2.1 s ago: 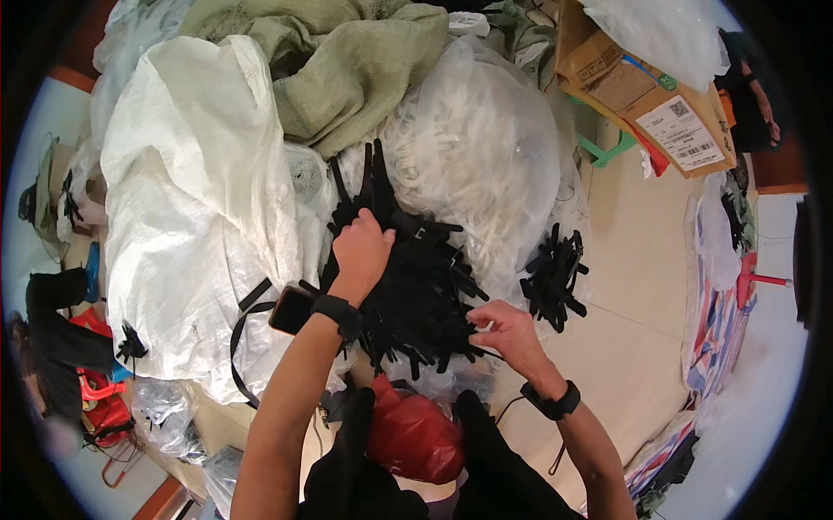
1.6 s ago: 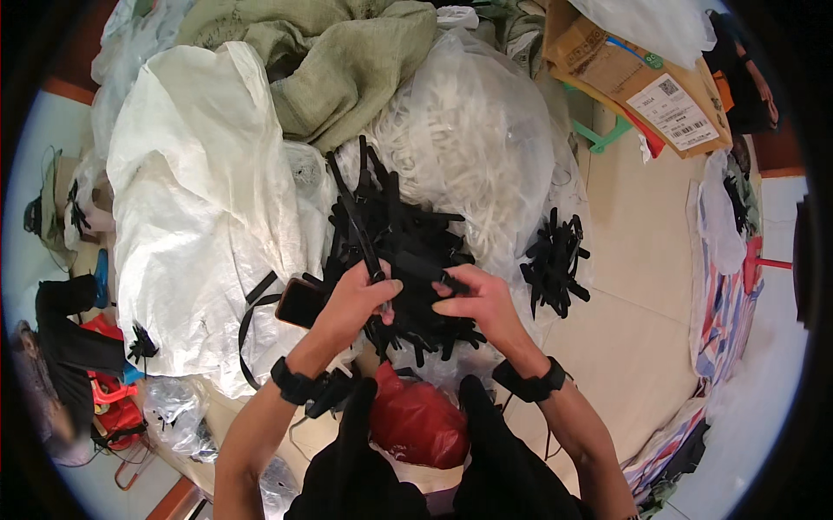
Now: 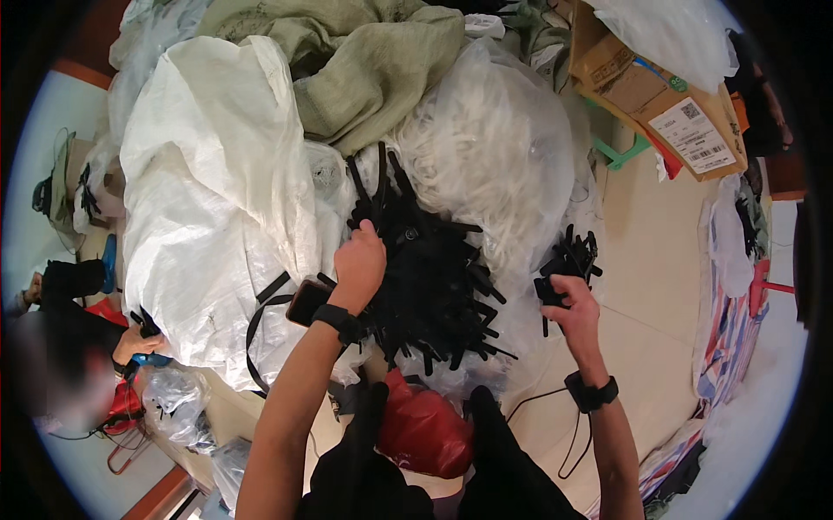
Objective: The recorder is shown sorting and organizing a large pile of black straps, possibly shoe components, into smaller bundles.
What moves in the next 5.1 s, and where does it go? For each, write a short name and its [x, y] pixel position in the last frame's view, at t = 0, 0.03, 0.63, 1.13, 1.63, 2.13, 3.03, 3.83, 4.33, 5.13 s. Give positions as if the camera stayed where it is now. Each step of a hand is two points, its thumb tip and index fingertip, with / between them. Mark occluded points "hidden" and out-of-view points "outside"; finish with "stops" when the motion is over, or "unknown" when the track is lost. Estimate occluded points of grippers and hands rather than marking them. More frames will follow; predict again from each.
black buckled strap: [364, 205] [364, 207] [452, 276] [572, 277] hidden hidden hidden hidden hidden hidden
black buckled strap: hidden hidden hidden hidden [396, 233] [420, 271] [577, 280] hidden hidden hidden
black buckled strap: hidden hidden hidden hidden hidden hidden [367, 231] [500, 324] [574, 278] hidden
left hand: [380, 235]/[366, 237] [379, 234]/[366, 236] [458, 330]/[463, 325] [404, 247]/[420, 219] [390, 240]/[390, 233] [425, 291]/[431, 281] [390, 257]/[383, 244] [491, 342]/[498, 341] [415, 228]/[422, 213] [392, 226]/[395, 216]
right hand: [549, 310]/[557, 280] [543, 312]/[549, 283] [439, 316]/[421, 302] [569, 297]/[586, 268] [515, 329]/[521, 299] [429, 294]/[419, 265] [581, 294]/[593, 282] [483, 307]/[472, 311] [568, 297]/[580, 268] [483, 341]/[481, 315]

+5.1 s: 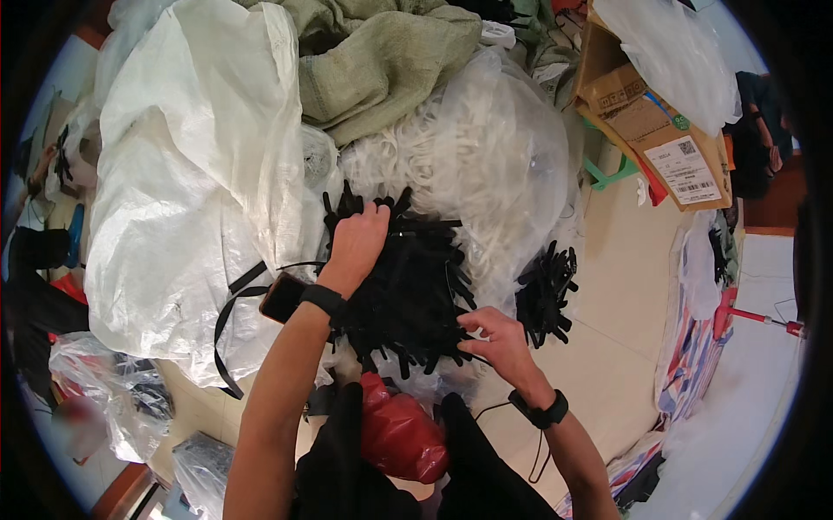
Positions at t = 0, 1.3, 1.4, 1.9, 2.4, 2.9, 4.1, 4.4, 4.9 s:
black buckled strap: [388, 221] [529, 303] hidden hidden hidden hidden hidden hidden hidden
black buckled strap: hidden hidden [361, 278] [387, 316] [461, 308] [458, 304] [459, 322] [499, 326] hidden
black buckled strap: hidden hidden hidden hidden hidden [340, 291] [409, 294] [507, 307] hidden
left hand: [376, 223]/[381, 213] [362, 283]/[363, 270] [367, 279]/[361, 269] [395, 312]/[408, 320] [400, 273]/[388, 266] [380, 303]/[385, 286] [416, 315]/[419, 310] [461, 330]/[460, 305] [375, 270]/[360, 267]
right hand: [463, 347]/[462, 321] [523, 314]/[532, 288] [486, 328]/[491, 302] [413, 315]/[389, 290] [448, 294]/[440, 296] [435, 302]/[432, 293] [433, 325]/[434, 299] [483, 327]/[480, 304] [483, 296]/[489, 265]

